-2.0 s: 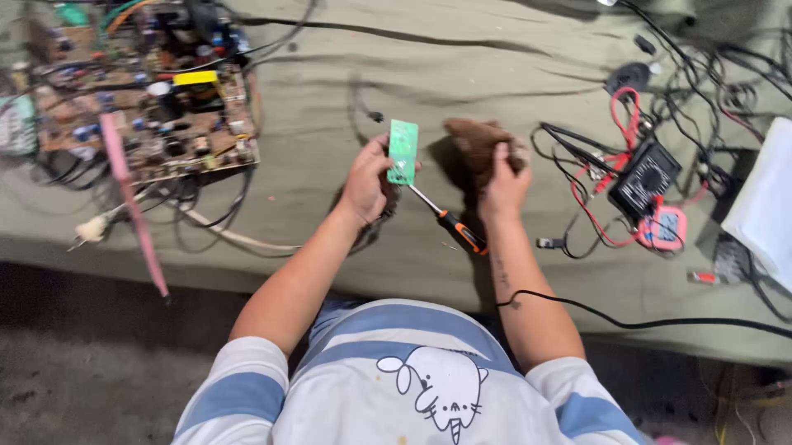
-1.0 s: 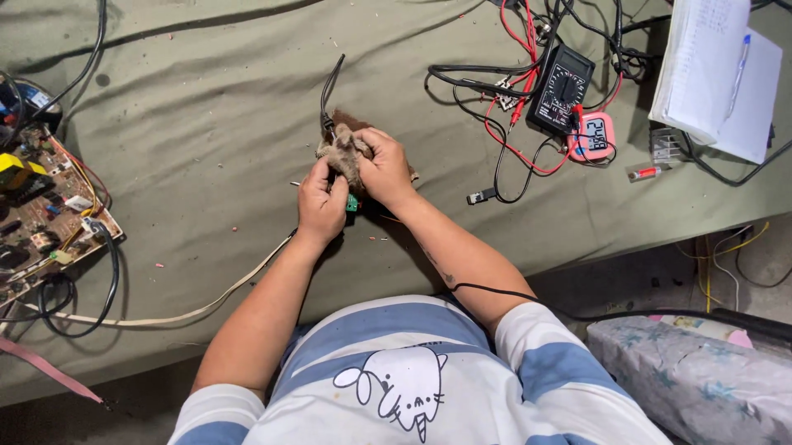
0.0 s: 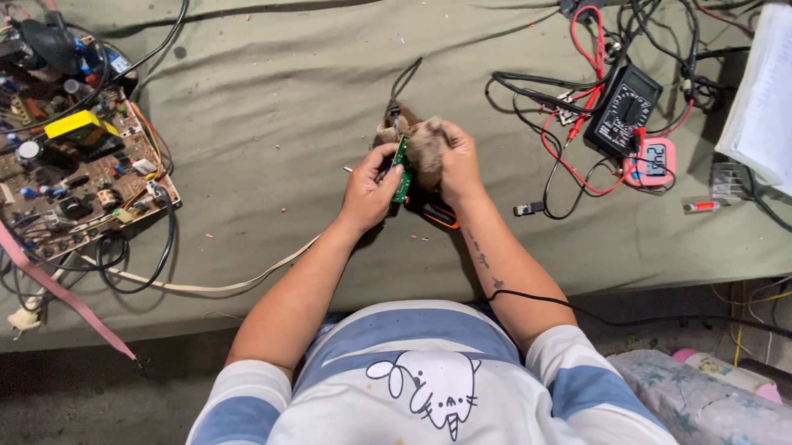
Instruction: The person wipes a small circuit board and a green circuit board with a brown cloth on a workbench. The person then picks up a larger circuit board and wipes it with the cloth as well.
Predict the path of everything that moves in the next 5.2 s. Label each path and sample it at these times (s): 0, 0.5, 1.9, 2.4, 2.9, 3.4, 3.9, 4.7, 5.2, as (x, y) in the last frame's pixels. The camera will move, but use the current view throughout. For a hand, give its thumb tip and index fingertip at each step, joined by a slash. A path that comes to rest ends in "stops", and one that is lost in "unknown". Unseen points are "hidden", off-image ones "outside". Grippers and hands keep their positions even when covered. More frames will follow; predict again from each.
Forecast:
small green and tan circuit board with black leads: (401, 171) (385, 150) (366, 148) (338, 157) (338, 160) (342, 163) (345, 162) (327, 158) (327, 159)
brown patterned cloth: (424, 148) (401, 148) (405, 157) (406, 165) (370, 207) (372, 212) (374, 215) (372, 209) (386, 212)
left hand: (399, 169)/(403, 150) (386, 160)/(381, 142) (381, 154)/(360, 121) (331, 125)/(321, 128) (322, 126)/(314, 127) (329, 125)/(324, 126) (339, 130)/(337, 123) (302, 118)/(314, 119) (293, 121)/(318, 112)
right hand: (424, 129)/(421, 127) (404, 160)/(414, 149) (429, 138)/(426, 138) (429, 144)/(430, 149) (360, 196)/(356, 187) (365, 201)/(355, 191) (363, 197)/(369, 200) (363, 192)/(363, 190) (367, 192)/(368, 187)

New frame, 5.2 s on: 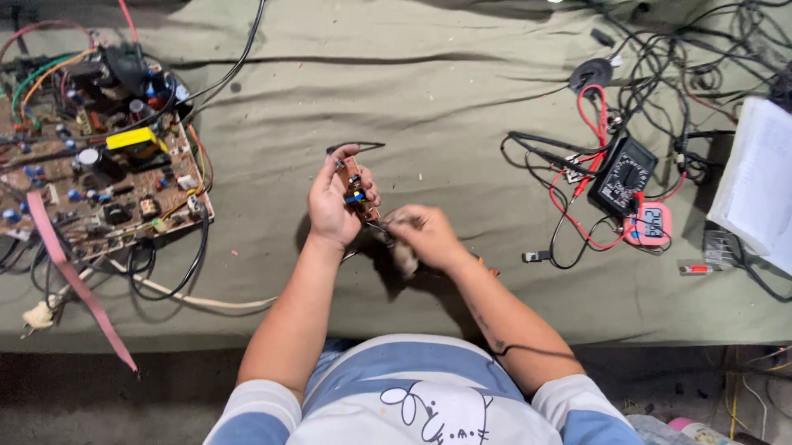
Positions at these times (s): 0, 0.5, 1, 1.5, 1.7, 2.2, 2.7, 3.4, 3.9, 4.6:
small green and tan circuit board with black leads: (356, 193) (376, 193) (395, 193) (359, 182) (368, 203) (375, 211) (376, 201) (383, 203) (376, 196) hidden
brown patterned cloth: (402, 247) (408, 197) (421, 198) (487, 175) (489, 157) (456, 157) (392, 176) (408, 188) (447, 164) (387, 166)
left hand: (331, 156)/(354, 151) (407, 210)/(407, 218) (397, 193)/(401, 184) (366, 173)/(366, 167) (367, 175)/(361, 158) (375, 168)/(386, 159) (396, 188)/(405, 199) (405, 195)/(411, 195) (399, 191)/(396, 180) (392, 195)/(390, 197)
right hand: (387, 226)/(388, 222) (401, 204)/(414, 165) (411, 191)/(424, 167) (514, 161)/(513, 160) (465, 177)/(501, 142) (436, 199)/(446, 173) (393, 189)/(406, 164) (414, 175)/(419, 171) (481, 143)/(467, 141) (396, 181)/(419, 139)

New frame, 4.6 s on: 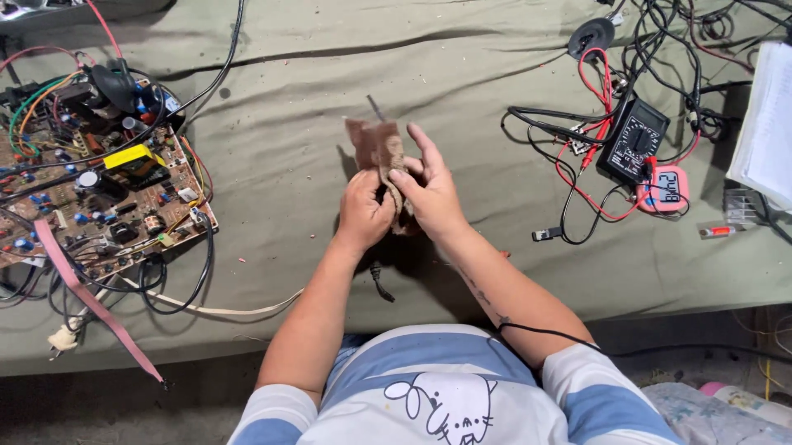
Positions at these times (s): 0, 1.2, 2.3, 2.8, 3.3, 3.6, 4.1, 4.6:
small green and tan circuit board with black leads: hidden hidden (368, 186) (349, 178) (336, 171) (364, 178) (347, 166) (330, 165)
brown patterned cloth: (384, 158) (448, 140) (450, 175) (494, 162) (378, 199) (395, 191) (386, 209) (398, 184)
left hand: (392, 187)/(390, 189) (415, 192)/(413, 195) (377, 170)/(379, 156) (299, 146)/(305, 139) (285, 150)/(315, 142) (365, 159)/(358, 144) (327, 151)/(335, 135) (291, 150)/(335, 139)
right hand: (394, 173)/(413, 127) (460, 127)/(450, 139) (436, 181)/(440, 183) (508, 155)/(499, 162) (389, 211)/(373, 182) (392, 200)/(378, 190) (365, 211)/(364, 196) (389, 167)/(387, 187)

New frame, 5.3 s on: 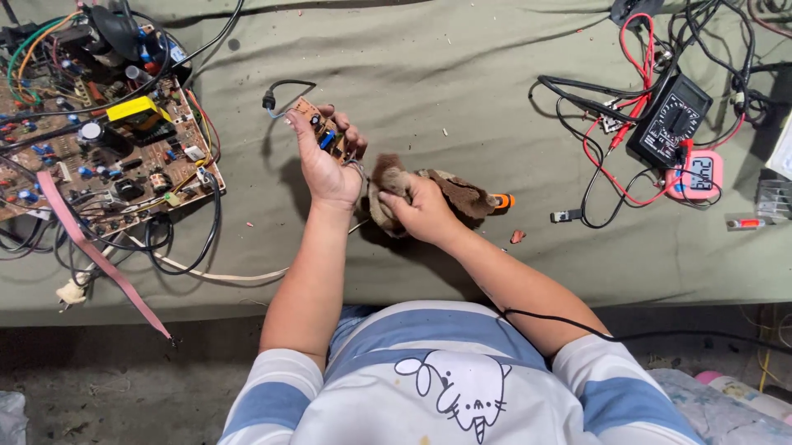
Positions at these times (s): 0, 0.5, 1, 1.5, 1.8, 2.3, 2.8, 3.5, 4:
small green and tan circuit board with black leads: (322, 132) (352, 123) (347, 125) (355, 124) (332, 127) (371, 129) (378, 134) (387, 161) (379, 152)
brown patterned cloth: (408, 192) (431, 166) (427, 166) (447, 142) (445, 143) (455, 130) (471, 128) (462, 124) (458, 117)
left hand: (288, 115)/(328, 110) (389, 134)/(355, 96) (382, 128)/(368, 108) (403, 138)/(390, 124) (380, 127)/(360, 108) (412, 142)/(407, 147) (377, 131)/(323, 117) (441, 156)/(438, 130) (447, 152)/(437, 127)
right hand: (385, 195)/(386, 195) (420, 159)/(423, 152) (408, 174)/(423, 158) (464, 130)/(449, 132) (466, 122)/(448, 130) (451, 131)/(450, 123) (469, 129)/(471, 123) (449, 140)/(454, 128) (450, 131)/(448, 117)

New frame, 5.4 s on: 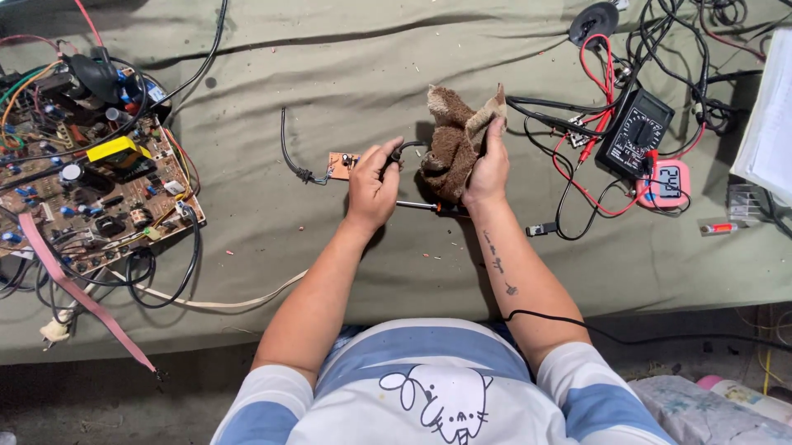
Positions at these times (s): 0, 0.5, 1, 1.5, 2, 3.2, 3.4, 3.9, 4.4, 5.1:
small green and tan circuit board with black leads: (346, 167) (347, 165) (347, 167) (344, 169) (344, 171) (341, 171) (341, 170) (340, 170) (345, 168) (364, 176)
brown patterned cloth: (458, 143) (453, 140) (434, 143) (431, 147) (427, 149) (438, 150) (431, 151) (428, 152) (461, 148) (457, 147)
left hand: (393, 162)/(403, 141) (403, 160)/(406, 144) (408, 181)/(414, 157) (404, 176)/(410, 167) (403, 171)/(407, 162) (407, 164)/(412, 153) (400, 160)/(405, 150) (399, 160)/(400, 154) (414, 167)/(412, 156) (342, 177)/(337, 176)
right hand: (500, 115)/(476, 109) (482, 112)/(466, 122) (417, 160)/(424, 142) (420, 157)/(422, 143) (417, 158)/(420, 145) (430, 158)/(429, 161) (425, 156)/(420, 159) (414, 154)/(411, 158) (458, 128)/(462, 119) (454, 126)/(460, 117)

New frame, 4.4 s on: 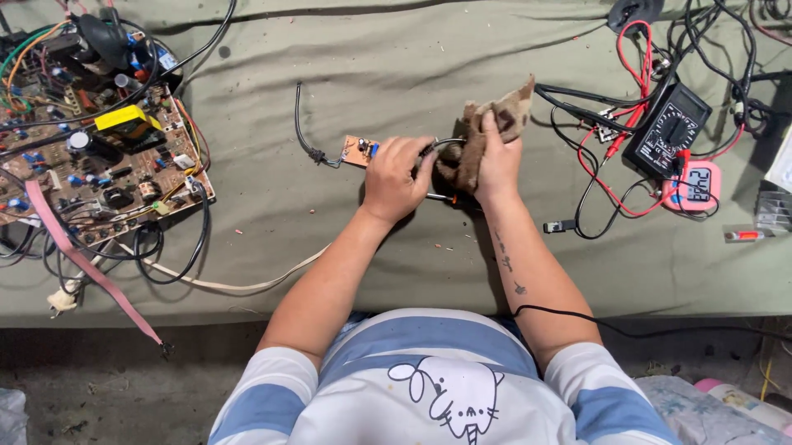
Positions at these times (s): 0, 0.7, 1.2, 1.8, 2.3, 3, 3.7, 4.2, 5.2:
small green and tan circuit board with black leads: (361, 152) (381, 161) (378, 164) (375, 174) (378, 178) (379, 184) (372, 153) stops
brown patterned cloth: (483, 136) (478, 135) (477, 134) (472, 136) (473, 138) (472, 137) (466, 128) (434, 158) (434, 164)
left hand: (433, 155)/(433, 143) (358, 162)/(353, 159) (357, 174)/(350, 174) (358, 174)/(355, 169) (360, 176)/(368, 167) (386, 193)/(392, 182) (428, 144)/(427, 140) (419, 150)/(414, 149) (420, 156)/(417, 147)
right hand: (482, 115)/(486, 105) (478, 113)/(484, 103) (478, 114)/(477, 110) (473, 113)/(477, 108) (472, 117)/(471, 111) (468, 123)/(493, 111) (468, 125)/(483, 106) (436, 153)/(438, 130) (438, 142)/(438, 133)

